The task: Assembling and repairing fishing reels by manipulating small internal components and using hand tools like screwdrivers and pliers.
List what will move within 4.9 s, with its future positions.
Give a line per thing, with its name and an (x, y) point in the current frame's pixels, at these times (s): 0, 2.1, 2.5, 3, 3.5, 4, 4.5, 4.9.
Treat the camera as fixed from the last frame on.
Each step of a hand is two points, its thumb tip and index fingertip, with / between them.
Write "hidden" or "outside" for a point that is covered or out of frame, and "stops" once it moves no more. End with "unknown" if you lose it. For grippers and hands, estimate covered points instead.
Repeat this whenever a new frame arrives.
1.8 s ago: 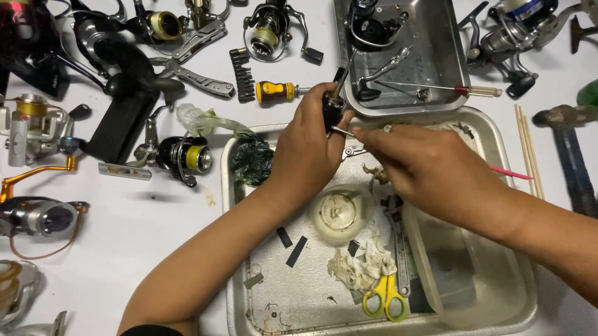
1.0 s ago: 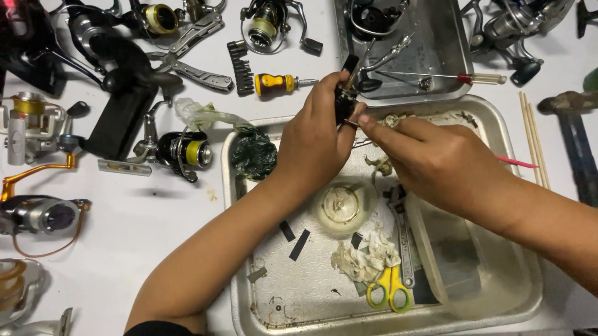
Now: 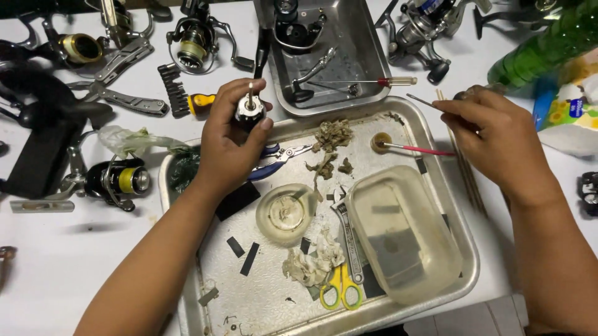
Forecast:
black fishing reel body: (250, 105) (281, 144) (278, 146) (278, 147) (277, 145) (275, 145) (271, 141) (260, 134)
long screwdriver with red and clear handle: (369, 82) (445, 145) (365, 145) (358, 145) (353, 155) (358, 147) (348, 146) (359, 143)
left hand: (267, 117)/(261, 86) (300, 159)/(301, 149) (297, 157)/(293, 144) (297, 154)/(292, 143) (295, 156)/(290, 140) (294, 153)/(287, 140) (292, 151)/(284, 133) (266, 133)/(264, 117)
right hand: (448, 118)/(437, 104) (486, 137)/(461, 138) (445, 142)/(402, 138) (433, 148)/(398, 137) (422, 157)/(384, 152) (417, 124)/(389, 140) (422, 165)/(421, 142) (401, 157)/(392, 135)

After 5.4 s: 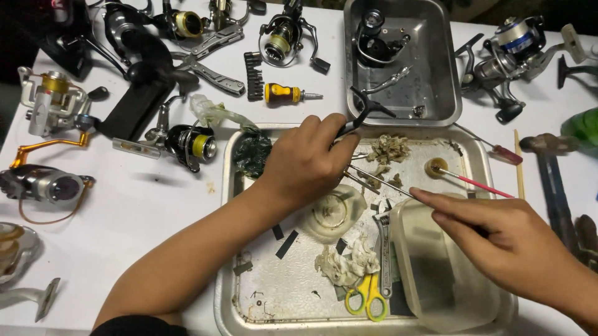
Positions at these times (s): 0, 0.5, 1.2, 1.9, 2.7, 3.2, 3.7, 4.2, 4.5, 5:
black fishing reel body: (342, 138) (327, 141) (316, 144) (315, 147) (295, 214) (295, 267) (293, 262) (299, 262) (297, 259) (294, 257)
long screwdriver with red and clear handle: (432, 203) (410, 200) (404, 200) (404, 200) (398, 263) (380, 303) (380, 307) (373, 302) (370, 296) (365, 288)
left hand: (348, 135)/(347, 134) (318, 143)/(319, 159) (306, 147)/(305, 166) (307, 150)/(308, 163) (296, 230)/(323, 210) (299, 298)/(285, 279) (302, 298)/(289, 279) (309, 290)/(297, 278) (309, 288)/(294, 277) (311, 287)/(289, 272)
right hand: (440, 221)/(415, 192) (436, 216)/(400, 196) (432, 199)/(387, 193) (439, 195)/(381, 192) (407, 268)/(374, 251) (387, 308)/(361, 297) (398, 314)/(368, 303) (410, 316)/(370, 296) (411, 316)/(366, 290) (422, 311)/(361, 278)

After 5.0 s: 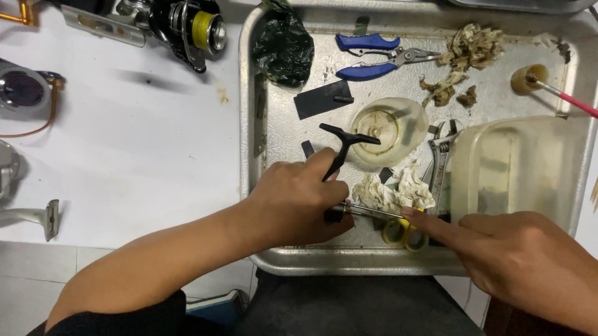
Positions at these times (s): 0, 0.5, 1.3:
black fishing reel body: (333, 184) (326, 183) (353, 125)
long screwdriver with red and clear handle: (411, 219) (443, 211) (536, 150)
left hand: (353, 217)/(326, 201) (345, 208)/(328, 192) (387, 158)/(376, 139)
right hand: (476, 246)/(411, 209) (473, 219)/(416, 198) (556, 140)/(567, 138)

